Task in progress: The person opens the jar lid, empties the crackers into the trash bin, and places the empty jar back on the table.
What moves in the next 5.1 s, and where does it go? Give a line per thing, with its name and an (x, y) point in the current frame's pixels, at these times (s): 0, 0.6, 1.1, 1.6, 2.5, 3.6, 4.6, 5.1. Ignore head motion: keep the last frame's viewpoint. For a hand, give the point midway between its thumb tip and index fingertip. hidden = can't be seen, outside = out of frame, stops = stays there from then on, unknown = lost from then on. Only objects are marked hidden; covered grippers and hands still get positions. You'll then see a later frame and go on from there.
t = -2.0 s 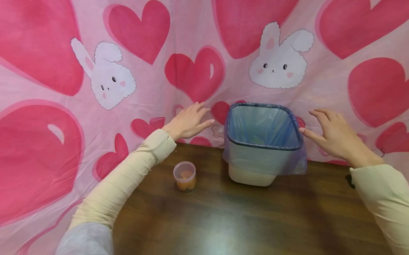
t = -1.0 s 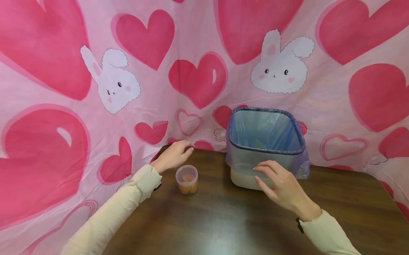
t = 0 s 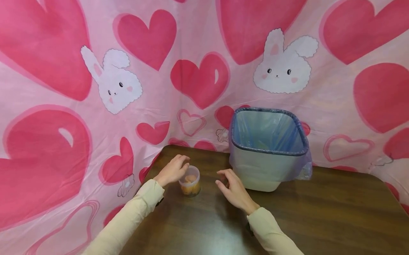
clear plastic cracker jar: (190, 184) (190, 184) (190, 184) (190, 183) (192, 185) (199, 189) (207, 195) (211, 197)
translucent round jar lid: (189, 175) (189, 175) (189, 175) (190, 174) (192, 176) (198, 180) (207, 185) (211, 188)
left hand: (189, 164) (189, 167) (190, 168) (191, 170) (192, 174) (199, 178) (205, 182) (209, 185)
right hand: (216, 180) (202, 176) (197, 175) (195, 176) (198, 179) (204, 181) (212, 185) (217, 186)

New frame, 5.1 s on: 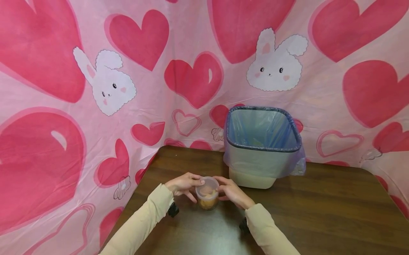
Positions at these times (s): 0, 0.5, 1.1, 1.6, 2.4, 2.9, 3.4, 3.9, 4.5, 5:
clear plastic cracker jar: (208, 196) (211, 198) (216, 201) (219, 203) (226, 206) (232, 209) (237, 210) (243, 211) stops
translucent round jar lid: (207, 187) (211, 188) (216, 192) (219, 194) (226, 197) (232, 199) (237, 201) (244, 203) stops
left hand: (206, 184) (208, 188) (212, 190) (215, 193) (220, 195) (226, 198) (232, 200) (238, 201) (241, 201) (242, 197)
right hand: (213, 185) (217, 187) (221, 187) (225, 189) (232, 192) (238, 195) (244, 197) (250, 198) (253, 198) (255, 198)

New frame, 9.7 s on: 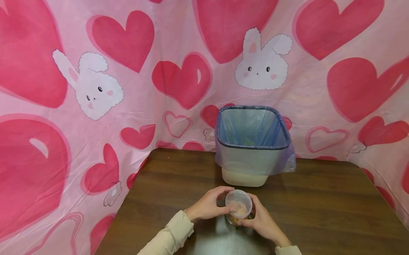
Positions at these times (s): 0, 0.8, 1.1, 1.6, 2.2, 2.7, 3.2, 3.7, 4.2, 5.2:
left hand: (234, 201) (245, 197) (246, 197) (244, 197) (241, 196) (238, 197) (235, 197) (234, 199) (233, 196) (245, 198)

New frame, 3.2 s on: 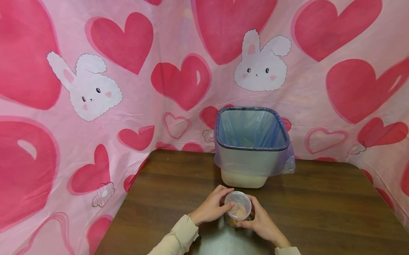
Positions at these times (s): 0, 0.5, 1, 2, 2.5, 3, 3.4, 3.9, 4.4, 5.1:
left hand: (234, 199) (233, 200) (232, 197) (245, 199) (243, 199) (238, 199) (234, 199) (230, 200) (228, 202) (237, 197)

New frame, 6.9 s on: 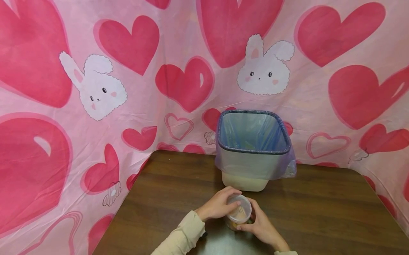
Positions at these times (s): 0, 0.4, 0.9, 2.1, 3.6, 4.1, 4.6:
left hand: (242, 202) (238, 201) (234, 200) (233, 199) (244, 202) (240, 201) (235, 201)

